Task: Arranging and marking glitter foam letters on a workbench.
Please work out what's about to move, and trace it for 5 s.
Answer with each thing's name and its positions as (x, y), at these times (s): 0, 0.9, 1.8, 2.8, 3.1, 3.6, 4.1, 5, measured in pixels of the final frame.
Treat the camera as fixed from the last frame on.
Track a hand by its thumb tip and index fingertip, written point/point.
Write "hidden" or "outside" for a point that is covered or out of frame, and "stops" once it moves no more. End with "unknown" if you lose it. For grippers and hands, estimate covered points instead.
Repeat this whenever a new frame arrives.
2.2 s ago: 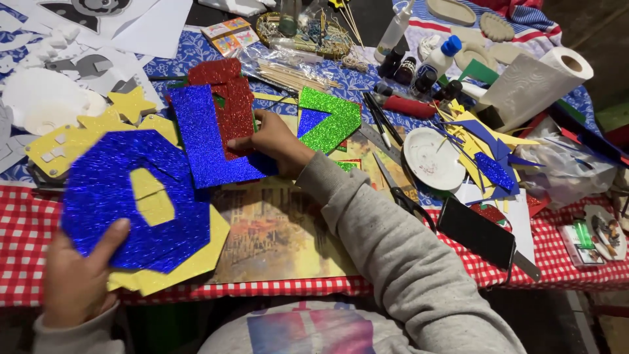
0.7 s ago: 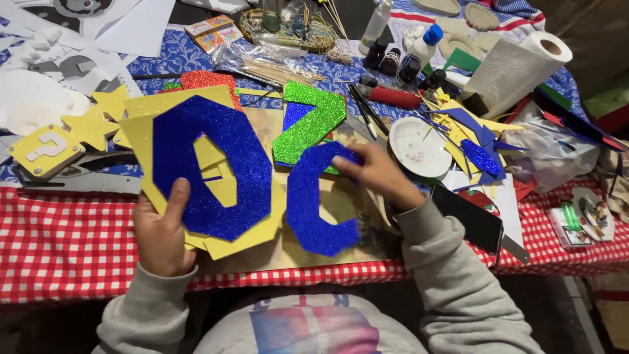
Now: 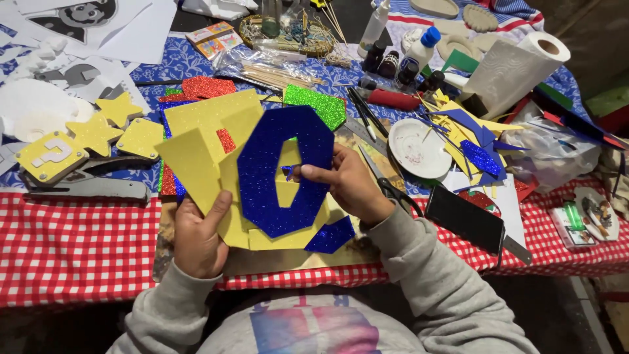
blue glitter letter O: (286, 171) (255, 171) (93, 177) (111, 177) (137, 178) (104, 167) (126, 170) (103, 168)
blue glitter letter L: (173, 123) (173, 123) (173, 123) (173, 123) (173, 123) (173, 123) (188, 165) (194, 247)
blue glitter letter C: (329, 234) (283, 213) stops
yellow foam letter U: (197, 167) (302, 262) (323, 208) (309, 212) stops
green glitter letter M: (247, 153) (247, 153) (247, 153) (247, 153) (247, 153) hidden hidden (200, 168)
red glitter letter P: (222, 120) (222, 120) (222, 120) (222, 120) (222, 120) (218, 129) (202, 124) (163, 153)
yellow foam letter E: (221, 123) (204, 143) (66, 91) (95, 98) (126, 99) (87, 93) (118, 99) (73, 92)
red glitter letter Ñ: (204, 90) (204, 90) (204, 90) (204, 90) (204, 90) (204, 93) (176, 88) (125, 111)
yellow foam letter S: (246, 206) (260, 208) (151, 219) (171, 222) (187, 227) (155, 208) (172, 215) (165, 219)
left hand: (221, 193)/(219, 173) (196, 201)/(236, 175) (101, 207)/(102, 181) (119, 212)/(116, 188) (135, 213)/(121, 186) (105, 194)/(108, 173) (122, 198)/(124, 176) (115, 196)/(129, 175)
right hand: (303, 171)/(301, 153) (276, 166)/(281, 146) (347, 199)/(353, 184) (337, 183)/(357, 157) (265, 158)/(266, 151) (217, 114)/(247, 92) (207, 122)/(202, 107) (212, 103)/(198, 105)

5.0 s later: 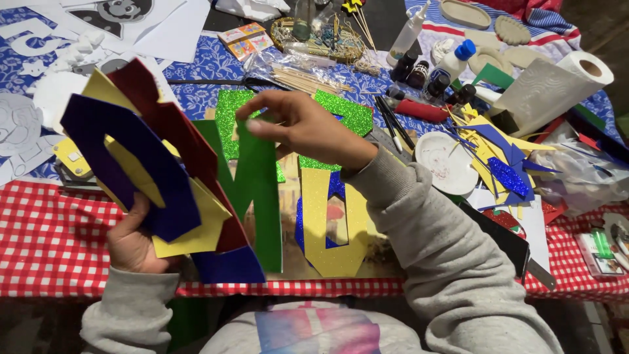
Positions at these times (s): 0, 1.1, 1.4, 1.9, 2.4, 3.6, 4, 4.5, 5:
blue glitter letter O: (131, 167) (122, 166) (177, 169) (243, 182) (222, 190) (154, 172) (147, 158) (173, 162) (244, 190)
blue glitter letter L: (228, 265) (219, 275) (247, 287) (286, 285) (274, 297) (246, 255) (244, 248) (256, 253) (280, 285)
green glitter letter M: (246, 192) (350, 219) (388, 244) stops
red glitter letter P: (192, 157) (182, 163) (235, 158) (321, 182) (335, 188) (366, 160) (332, 203) (334, 204) hidden
yellow foam letter E: (106, 90) (101, 85) (174, 93) (254, 113) (239, 121) (144, 92) (134, 74) (168, 80) (254, 117)
red glitter letter Ñ: (157, 113) (150, 118) (213, 118) (300, 130) (304, 164) (255, 180) (253, 172) (268, 178) (329, 216)
yellow foam letter S: (187, 221) (180, 221) (222, 231) (272, 233) (255, 239) (218, 220) (212, 206) (232, 214) (274, 236)
left hand: (141, 196)/(154, 175) (132, 197)/(147, 175) (173, 202)/(184, 181) (230, 208)/(243, 193) (207, 216)/(226, 195) (166, 207)/(183, 182) (151, 196)/(169, 171) (178, 197)/(190, 172) (230, 215)/(241, 190)
right hand: (251, 116)/(234, 114) (352, 169)/(354, 157) (344, 167)/(353, 149) (338, 153)/(308, 153) (342, 152)/(337, 133) (414, 126)/(406, 117) (362, 173)/(358, 170) (356, 175)/(374, 154) (325, 197)/(316, 175)

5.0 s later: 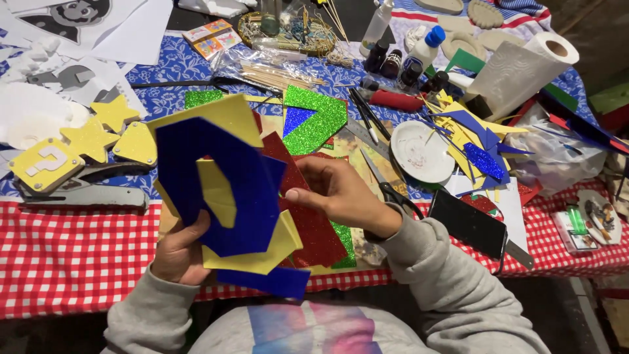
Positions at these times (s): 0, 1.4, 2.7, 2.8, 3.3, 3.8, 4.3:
blue glitter letter O: (216, 187) (45, 161) (247, 206) (236, 201) (79, 184) (137, 182) (119, 180)
blue glitter letter L: (261, 280) (329, 217) (347, 280) stops
yellow foam letter E: (221, 113) hidden (282, 156) (302, 133) (315, 207) (316, 209) (324, 213)
red glitter letter Ñ: (300, 206) (152, 137) (319, 251) (312, 246) (188, 196) (234, 199) (224, 199)
yellow foam letter S: (251, 231) (122, 181) (260, 246) (257, 251) (139, 221) (185, 228) (170, 228)
left hand: (203, 213)/(213, 187) (45, 191)/(65, 152) (225, 228)/(236, 207) (215, 225)/(226, 206) (87, 221)/(91, 202) (135, 218)/(142, 193) (121, 219)/(123, 193)
right hand: (294, 188)/(285, 167) (339, 146)/(339, 145) (324, 137)/(323, 132) (357, 119)/(357, 117) (344, 161)/(341, 162) (354, 171)/(351, 168) (362, 178)/(360, 178)

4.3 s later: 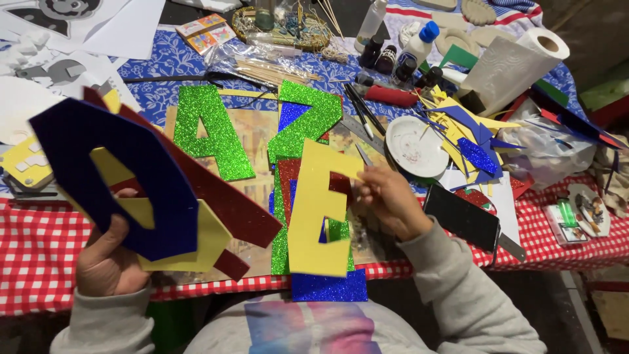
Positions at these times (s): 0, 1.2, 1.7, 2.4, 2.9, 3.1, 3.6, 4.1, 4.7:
blue glitter letter O: (115, 179) (166, 182) (122, 181) (257, 200) (209, 192) (159, 173) (233, 182) (303, 201) (319, 204)
yellow foam letter E: (320, 208) (332, 262) stops
green glitter letter A: (211, 131) (201, 107) (249, 113) (325, 258) stops
red glitter letter Ñ: (221, 197) (255, 189) (226, 191) (315, 217) (312, 199) (346, 191) (324, 154) stops
yellow foam letter S: (167, 226) (207, 227) (176, 221) (262, 230) (241, 232) (198, 212) (250, 222) (277, 218) (222, 190)
left hand: (117, 217)/(119, 192) (158, 214)/(168, 188) (126, 220)/(132, 190) (226, 219)/(234, 198) (197, 220)/(208, 193) (150, 210)/(157, 183) (204, 206)/(211, 183) (251, 213)/(266, 201) (172, 188)/(181, 169)
right hand: (359, 175)/(357, 174) (217, 142)/(224, 133) (283, 139)/(283, 137) (344, 177)/(338, 170) (331, 203)/(333, 193) (364, 181)/(359, 168) (328, 196)/(354, 170) (332, 198)/(339, 197) (340, 183)/(344, 171)

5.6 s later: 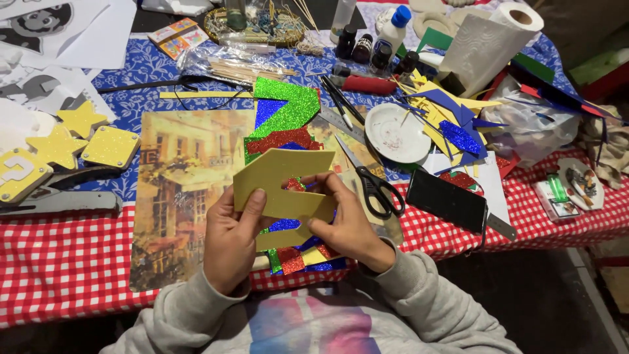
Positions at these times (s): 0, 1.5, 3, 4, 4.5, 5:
yellow foam letter S: (285, 195) (275, 217) (272, 218) (265, 212) stops
left hand: (259, 192)/(269, 175) (274, 240)/(273, 216) (275, 241)/(276, 217) (267, 234)/(274, 214) (260, 232)/(270, 211) (260, 231)/(268, 210)
right hand: (302, 217)/(303, 181) (313, 255)/(320, 241) (331, 224)/(340, 219) (327, 274)/(321, 265) (295, 286)/(291, 240) (297, 264)/(296, 226)

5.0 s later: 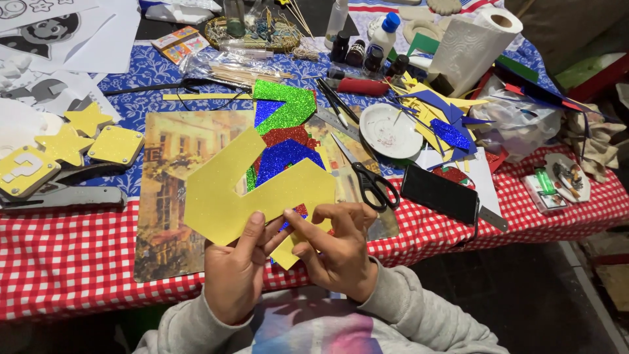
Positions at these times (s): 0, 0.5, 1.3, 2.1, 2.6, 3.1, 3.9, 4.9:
blue glitter letter O: (291, 159) (291, 159) (291, 159) (295, 170) (286, 193) (280, 184) (191, 166) (160, 146)
blue glitter letter L: hidden hidden hidden (314, 258) (329, 277) (298, 274) hidden hidden
green glitter letter M: hidden hidden hidden (249, 223) (250, 261) (230, 229) hidden hidden
yellow foam letter E: hidden hidden hidden (308, 248) (317, 274) (317, 256) hidden hidden
green glitter letter A: hidden hidden hidden (262, 237) (267, 271) (242, 257) hidden hidden
red glitter letter Ñ: (289, 136) (289, 136) (289, 136) (279, 167) (264, 155) (267, 137) (196, 150) (169, 136)
yellow foam letter S: (260, 195) (264, 199) (277, 196) (287, 195) (289, 225) (276, 215) (210, 187) (213, 180)
left hand: (256, 219)/(264, 200) (260, 219)/(269, 200) (256, 203)/(267, 188) (264, 182)/(242, 161) (271, 205)/(259, 178) (251, 193)/(254, 171) (204, 187)/(185, 153) (209, 188)/(192, 147)
right hand: (292, 247)/(291, 210) (296, 233)/(298, 215) (348, 188)/(348, 170) (313, 189)/(319, 174) (305, 208)/(307, 181) (311, 155)/(314, 148) (233, 192)/(225, 157) (222, 141)/(219, 113)

